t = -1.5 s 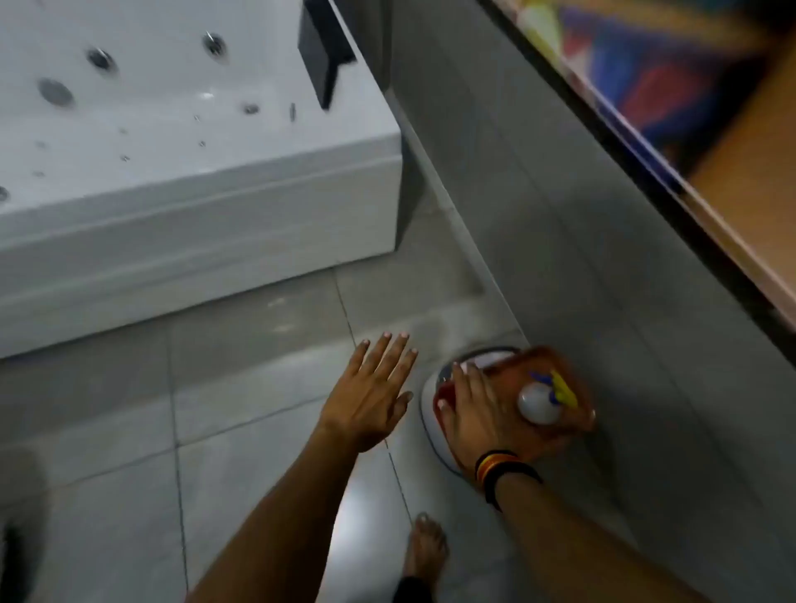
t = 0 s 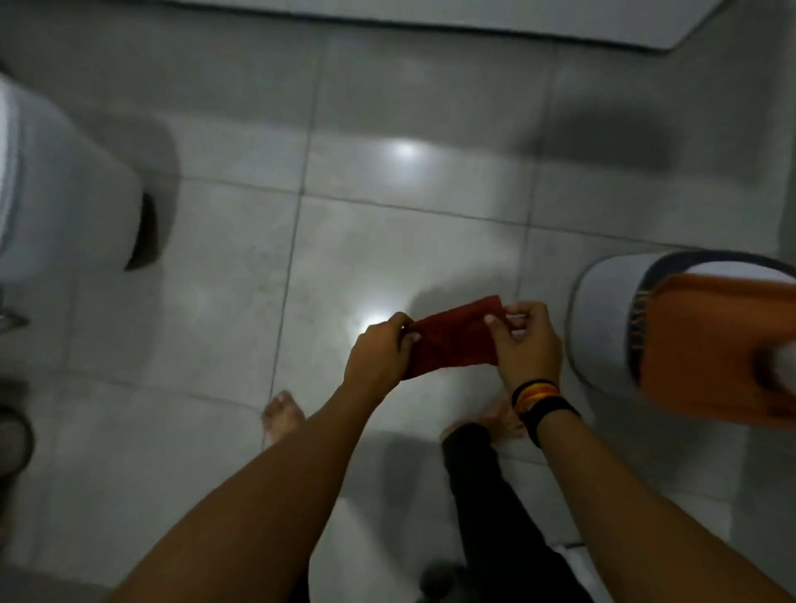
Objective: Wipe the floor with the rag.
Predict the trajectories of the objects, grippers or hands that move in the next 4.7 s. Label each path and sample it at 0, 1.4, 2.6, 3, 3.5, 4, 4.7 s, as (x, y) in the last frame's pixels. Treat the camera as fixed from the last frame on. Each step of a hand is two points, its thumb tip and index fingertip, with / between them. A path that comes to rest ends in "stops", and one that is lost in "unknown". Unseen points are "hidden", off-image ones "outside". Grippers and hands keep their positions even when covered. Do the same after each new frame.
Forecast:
red rag: (454, 337) (337, 313) (284, 237) (311, 253) (315, 323) (334, 283) (329, 333)
left hand: (416, 332)/(412, 332) (295, 360)/(232, 344) (293, 338)/(228, 329) (292, 336)/(224, 328) (291, 348)/(228, 329) (290, 348)/(226, 329) (323, 366)/(297, 317)
right hand: (491, 315)/(506, 313) (316, 321)/(319, 297) (266, 246)/(267, 222) (294, 260)/(295, 236) (303, 343)/(288, 328) (320, 285)/(328, 263) (338, 338)/(338, 329)

